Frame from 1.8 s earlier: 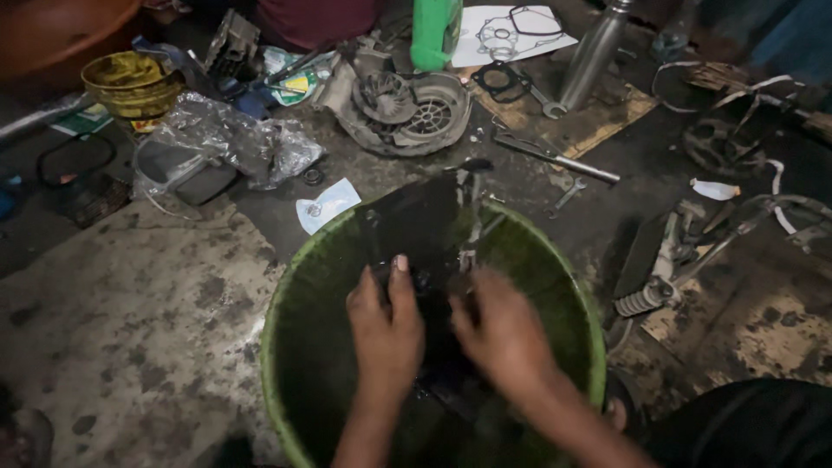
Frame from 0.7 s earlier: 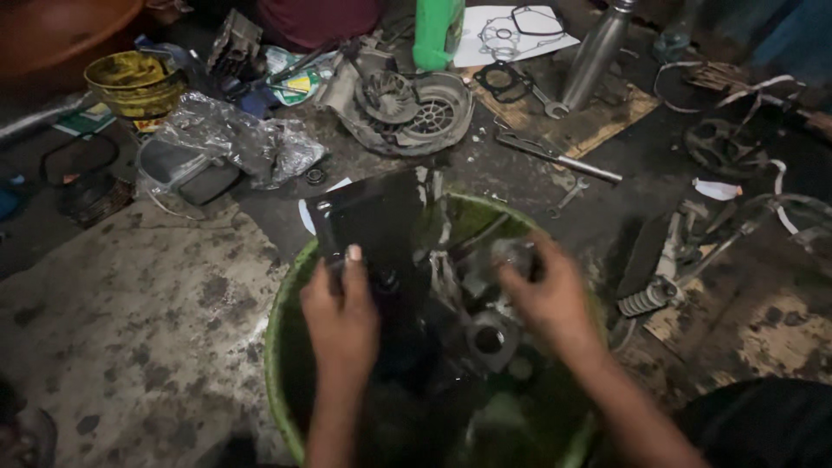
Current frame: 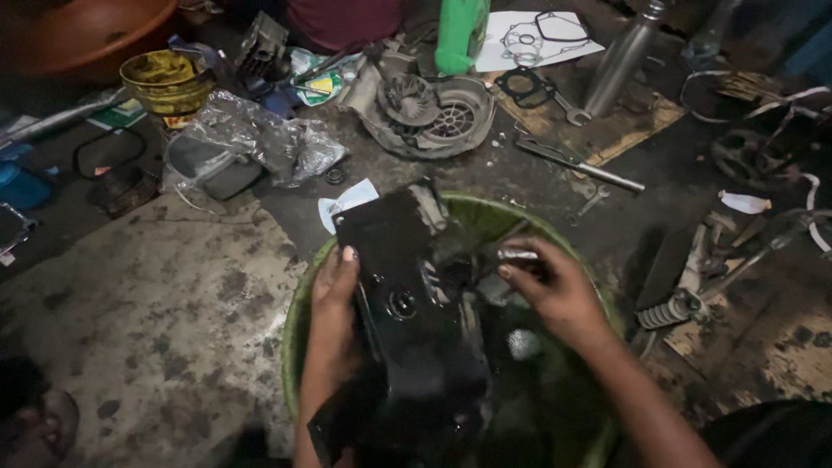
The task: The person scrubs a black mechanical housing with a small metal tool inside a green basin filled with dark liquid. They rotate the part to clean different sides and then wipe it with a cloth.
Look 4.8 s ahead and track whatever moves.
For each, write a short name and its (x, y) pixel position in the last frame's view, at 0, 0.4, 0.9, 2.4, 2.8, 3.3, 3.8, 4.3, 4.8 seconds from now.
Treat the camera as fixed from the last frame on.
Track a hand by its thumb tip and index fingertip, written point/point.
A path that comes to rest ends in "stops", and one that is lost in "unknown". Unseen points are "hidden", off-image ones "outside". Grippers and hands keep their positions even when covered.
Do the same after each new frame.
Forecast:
black mechanical housing: (413, 325) (426, 334) (424, 344) (477, 300) (462, 283) (467, 303) (495, 311) (501, 319) (508, 329)
small metal scrubbing tool: (510, 260) (480, 274) (483, 297) (521, 264) (539, 234) (510, 265) (531, 257) (537, 258) (543, 244)
left hand: (351, 248)/(370, 236) (377, 258)/(381, 243) (375, 261)/(367, 254) (445, 299)/(429, 275) (416, 284)/(393, 266) (415, 270)/(382, 254) (461, 287)/(426, 277) (471, 295)/(453, 288) (474, 296)/(454, 292)
right hand: (503, 276)/(505, 247) (480, 296)/(479, 265) (486, 326)/(474, 303) (502, 265)/(519, 264) (559, 239)/(546, 236) (518, 268)/(531, 243) (523, 256)/(551, 242) (527, 257)/(535, 260) (534, 249)/(541, 249)

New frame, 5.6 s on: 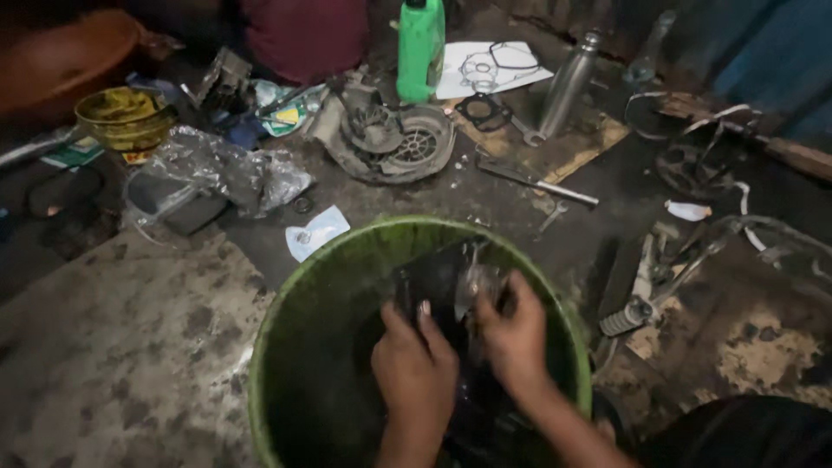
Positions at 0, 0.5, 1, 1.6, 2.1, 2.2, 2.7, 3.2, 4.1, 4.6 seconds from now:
black mechanical housing: (460, 338) (445, 326) (452, 333) (447, 324) (453, 345) (449, 345) (453, 338) (447, 335) stops
small metal scrubbing tool: (484, 289) (477, 268) (474, 252) (475, 241) (465, 267) (463, 270) (482, 244) (472, 255) (478, 247) (477, 261)
left hand: (426, 307)/(408, 305) (396, 278)/(382, 286) (400, 267)/(385, 276) (409, 267)/(381, 260) (423, 275)/(404, 281) (421, 278)/(402, 276) stops
right hand: (479, 285)/(495, 269) (469, 275)/(479, 267) (469, 266)/(478, 249) (468, 246)/(478, 235) (454, 263)/(476, 245) (452, 273)/(460, 262) (474, 246)/(481, 243) (463, 247)/(481, 237) (468, 253)/(494, 238) (467, 261)/(479, 252)

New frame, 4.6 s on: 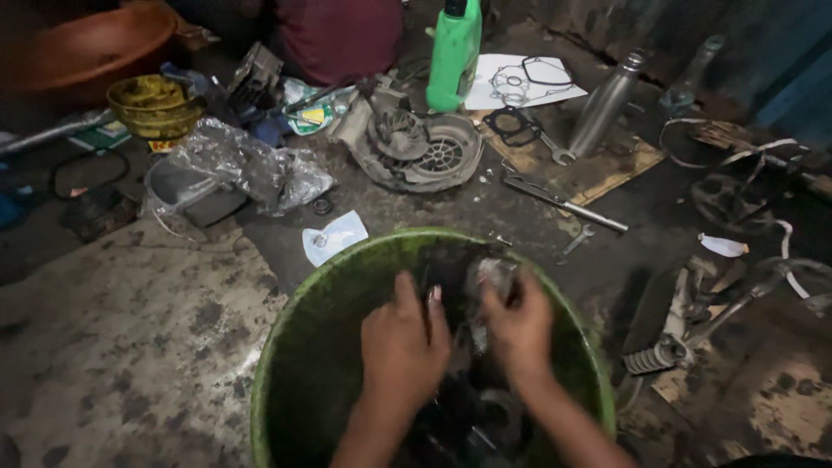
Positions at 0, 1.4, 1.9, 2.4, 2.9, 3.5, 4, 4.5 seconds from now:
black mechanical housing: (462, 358) (436, 325) (446, 342) (435, 328) (429, 327) (415, 323) (431, 323) (445, 339)
small metal scrubbing tool: (494, 279) (500, 268) (503, 268) (490, 275) (489, 282) (518, 257) (465, 290) (504, 268)
left hand: (438, 295)/(419, 287) (390, 282)/(354, 262) (401, 292)/(368, 270) (388, 283)/(350, 264) (382, 283)/(353, 265) (358, 261)/(349, 247) (392, 278)/(373, 269) (403, 287)/(385, 280)
right hand: (484, 279)/(497, 270) (487, 261)/(509, 259) (493, 268)/(511, 269) (475, 274)/(487, 266) (472, 278)/(492, 265) (517, 250)/(508, 250) (462, 304)/(475, 288) (505, 280)/(510, 266)

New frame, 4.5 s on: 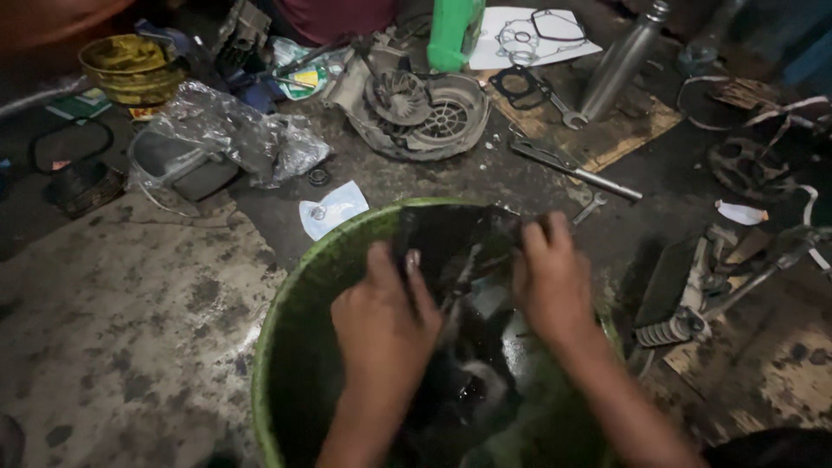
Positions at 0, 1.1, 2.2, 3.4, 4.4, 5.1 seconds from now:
black mechanical housing: (458, 319) (454, 315) (448, 314) (412, 292) (420, 277) (440, 278)
small metal scrubbing tool: (520, 241) (477, 266) (466, 272) (476, 279) (484, 283) (492, 259)
left hand: (411, 262)/(391, 255) (413, 256)/(394, 261) (411, 256)/(393, 257) (352, 239)/(329, 232) (367, 256)/(358, 249) (395, 254)/(374, 243)
right hand: (520, 253)/(527, 238) (490, 286)/(485, 265) (485, 302)/(479, 275) (466, 287)/(483, 262) (471, 289)/(491, 271) (479, 252)/(505, 244)

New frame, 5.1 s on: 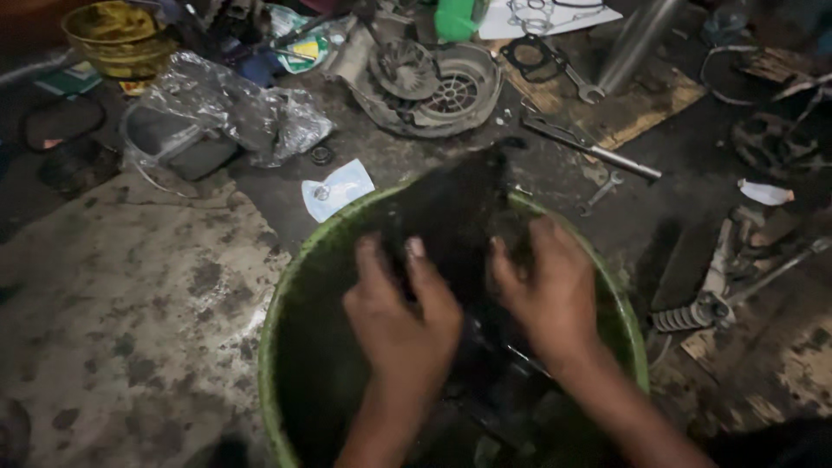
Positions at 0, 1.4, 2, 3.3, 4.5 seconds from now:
black mechanical housing: (462, 273) (432, 271) (432, 265) (518, 187) (496, 212)
small metal scrubbing tool: (512, 254) (573, 214) (594, 221) (718, 211) (565, 225)
left hand: (416, 246)/(393, 234) (325, 231)/(320, 223) (323, 240)/(325, 237) (478, 342)/(440, 222) (474, 293)/(451, 245)
right hand: (499, 246)/(526, 238) (585, 213)/(571, 215) (639, 227)/(596, 220) (754, 224)/(727, 198) (554, 226)/(579, 224)

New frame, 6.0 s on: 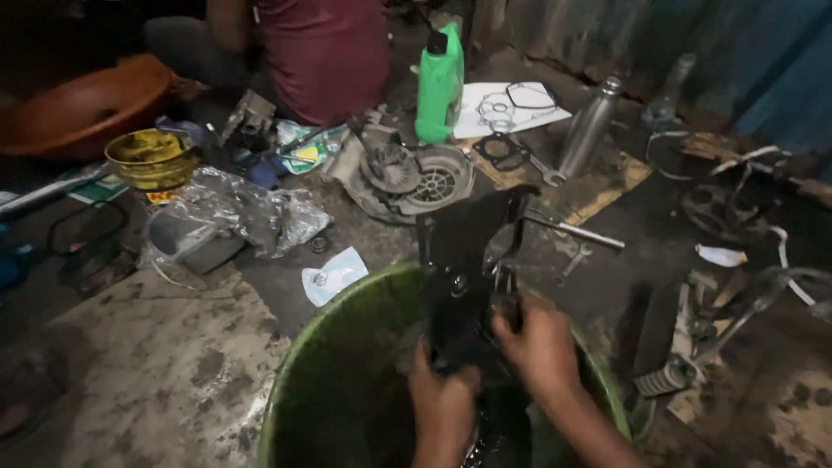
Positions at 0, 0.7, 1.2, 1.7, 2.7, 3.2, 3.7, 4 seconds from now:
black mechanical housing: (468, 289) (457, 290) (471, 289) (459, 293) (451, 286) (451, 282) (476, 279) (494, 281)
small metal scrubbing tool: (506, 307) (513, 302) (513, 290) (508, 311) (519, 288) (514, 288) (517, 289) (535, 293)
right hand: (496, 316)/(514, 304) (505, 309)/(517, 297) (504, 293)/(523, 287) (496, 319)/(508, 313) (513, 284)/(530, 274) (510, 286)/(526, 275) (510, 294)/(528, 284) (522, 288)/(534, 274)

